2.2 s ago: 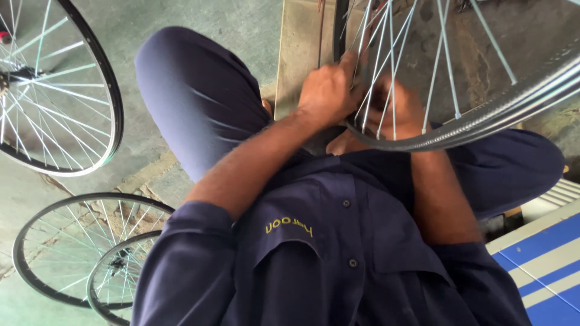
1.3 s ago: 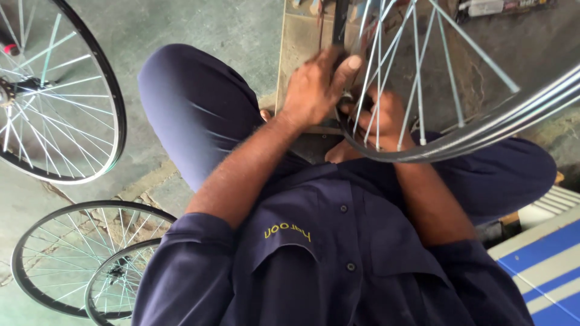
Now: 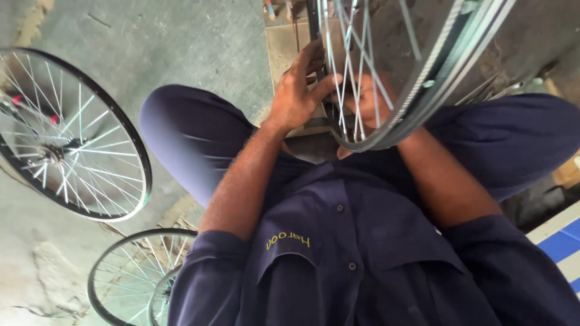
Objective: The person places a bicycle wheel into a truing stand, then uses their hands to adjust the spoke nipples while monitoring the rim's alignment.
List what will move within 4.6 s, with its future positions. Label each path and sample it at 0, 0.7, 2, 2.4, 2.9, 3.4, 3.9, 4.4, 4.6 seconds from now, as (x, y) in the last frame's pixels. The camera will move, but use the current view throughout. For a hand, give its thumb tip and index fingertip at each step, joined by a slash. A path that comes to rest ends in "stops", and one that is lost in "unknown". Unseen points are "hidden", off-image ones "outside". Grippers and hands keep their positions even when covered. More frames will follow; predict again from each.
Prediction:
black-rimmed spoked bicycle wheel: (399, 59) (420, 22) (416, 40) (413, 46) (395, 60) (390, 69) (400, 72) stops
small round metal spoke wrench: hidden hidden hidden (340, 104) (329, 92) (366, 56) (367, 59) (363, 63) (363, 58)
left hand: (340, 79)/(317, 38) (341, 77)/(321, 40) (345, 71)/(324, 35) (344, 85)/(331, 42) (325, 70)/(316, 54) (326, 146)/(327, 129) (329, 142)/(331, 123) (333, 148)/(331, 134) (333, 147)/(332, 136)
right hand: (330, 136)/(333, 92) (337, 96)/(330, 69) (336, 91)/(334, 78) (346, 104)/(336, 92) (345, 119)/(341, 69) (355, 65)/(370, 41) (353, 69)/(364, 46) (354, 70)/(367, 44) (353, 69)/(366, 40)

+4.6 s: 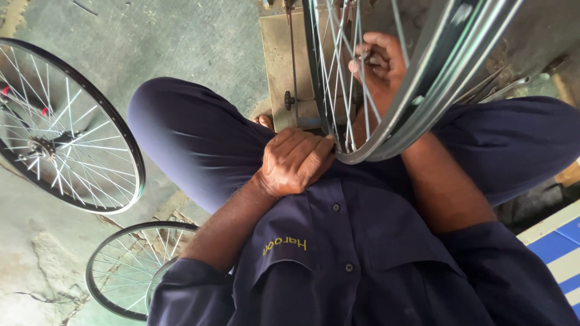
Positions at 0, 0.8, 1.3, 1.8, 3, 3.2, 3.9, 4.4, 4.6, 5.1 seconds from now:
black-rimmed spoked bicycle wheel: (399, 68) (409, 51) (422, 41) (425, 40) (398, 48) (405, 46) (425, 44) stops
small round metal spoke wrench: (364, 56) (349, 83) (339, 79) hidden (340, 98) (338, 98) (351, 87) (338, 96) (330, 99) (333, 95)
left hand: (332, 147)/(330, 136) (321, 117)/(323, 100) (330, 58)/(326, 35) (338, 58)/(324, 24) (337, 77)/(331, 45) (336, 76)/(331, 45) (341, 64)/(326, 25) stops
right hand: (353, 67)/(367, 38) (351, 89)/(354, 53) (339, 91)/(339, 58) (328, 94)/(329, 75) (352, 98)/(343, 87) (344, 104)/(335, 89) (349, 85)/(345, 74) (340, 98)/(338, 85) (337, 110)/(331, 95) (335, 103)/(332, 85)

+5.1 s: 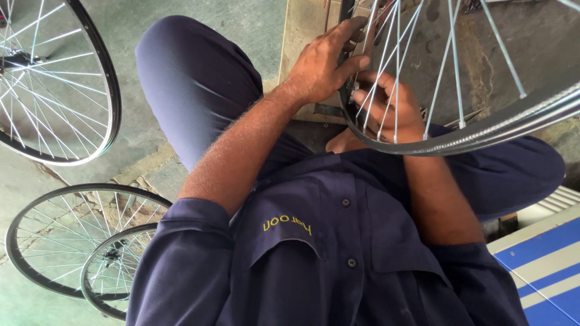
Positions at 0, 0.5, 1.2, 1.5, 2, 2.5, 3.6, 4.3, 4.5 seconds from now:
black-rimmed spoked bicycle wheel: (449, 65) (448, 61) (453, 63) (453, 60) (454, 57) (453, 51) (449, 63) (401, 80) (398, 82)
left hand: (365, 60)/(362, 20) (367, 60)/(361, 22) (364, 58)/(358, 22) (365, 64)/(361, 29) (361, 85)/(361, 60) (352, 102)/(365, 70) (377, 85)/(364, 47) (367, 87)/(355, 51) (367, 85)/(353, 44)
right hand: (356, 97)/(355, 80) (342, 105)/(353, 84) (350, 105)/(356, 81) (334, 140)/(349, 106) (361, 96)/(360, 79) (360, 98)/(373, 82) (362, 83)/(367, 57) (337, 83)/(347, 55) (338, 85)/(346, 59)

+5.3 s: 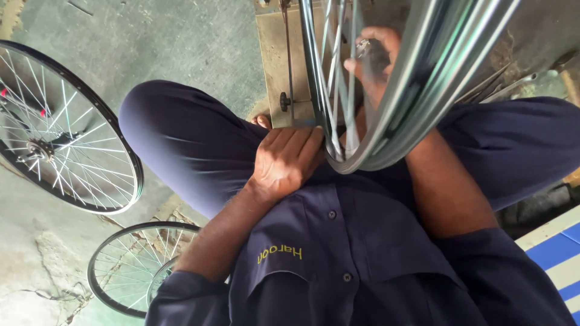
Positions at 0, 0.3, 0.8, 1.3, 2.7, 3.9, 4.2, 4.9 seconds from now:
black-rimmed spoked bicycle wheel: (394, 72) (400, 75) (400, 76) hidden (376, 66) (388, 68) (389, 69) (385, 63)

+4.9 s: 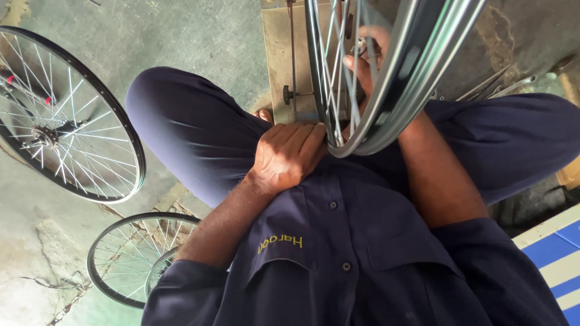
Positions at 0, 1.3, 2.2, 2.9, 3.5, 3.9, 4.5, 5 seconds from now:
black-rimmed spoked bicycle wheel: (385, 63) (432, 34) (419, 71) (426, 67) (412, 69) stops
small round metal spoke wrench: (361, 47) (334, 80) (327, 84) (329, 81) (352, 54) (355, 54) (355, 52) (343, 70)
left hand: (326, 145)/(322, 125) (339, 142)/(329, 121) (322, 142)/(328, 120) (327, 141)/(330, 120) (365, 170)/(347, 142) (325, 146)/(326, 126) (332, 150)/(330, 133) (325, 143)/(326, 121)
right hand: (345, 60)/(358, 37) (335, 86)/(334, 67) (330, 88)/(329, 70) (330, 85)/(327, 63) (351, 53)/(355, 38) (352, 54)/(357, 40) (352, 58)/(357, 44) (339, 72)/(343, 57)

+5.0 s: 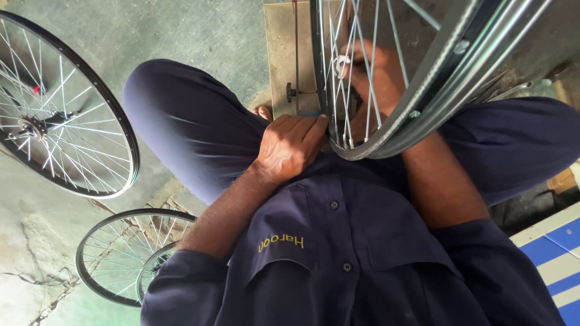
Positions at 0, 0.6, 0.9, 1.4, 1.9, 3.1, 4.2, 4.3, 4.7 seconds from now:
black-rimmed spoked bicycle wheel: (412, 68) (416, 70) (416, 67) (427, 67) (423, 68) (416, 70) (412, 67) (418, 68) (411, 67)
small round metal spoke wrench: (342, 66) (330, 77) (330, 78) (328, 78) (328, 75) (336, 68) (343, 54) (353, 40) (357, 38)
left hand: (323, 140)/(325, 117) (324, 136)/(325, 115) (323, 136)/(326, 115) (322, 138)/(326, 116) (327, 149)/(330, 125) (332, 156)/(333, 131) (359, 170)/(344, 140) (354, 161)/(343, 140) (323, 134)/(323, 118)
right hand: (338, 68)/(342, 53) (314, 89)/(335, 78) (315, 89)/(338, 76) (325, 82)/(327, 68) (328, 79)/(329, 62) (337, 67)/(336, 55) (333, 69)/(344, 50) (343, 55)/(356, 35) (348, 49)/(362, 32)

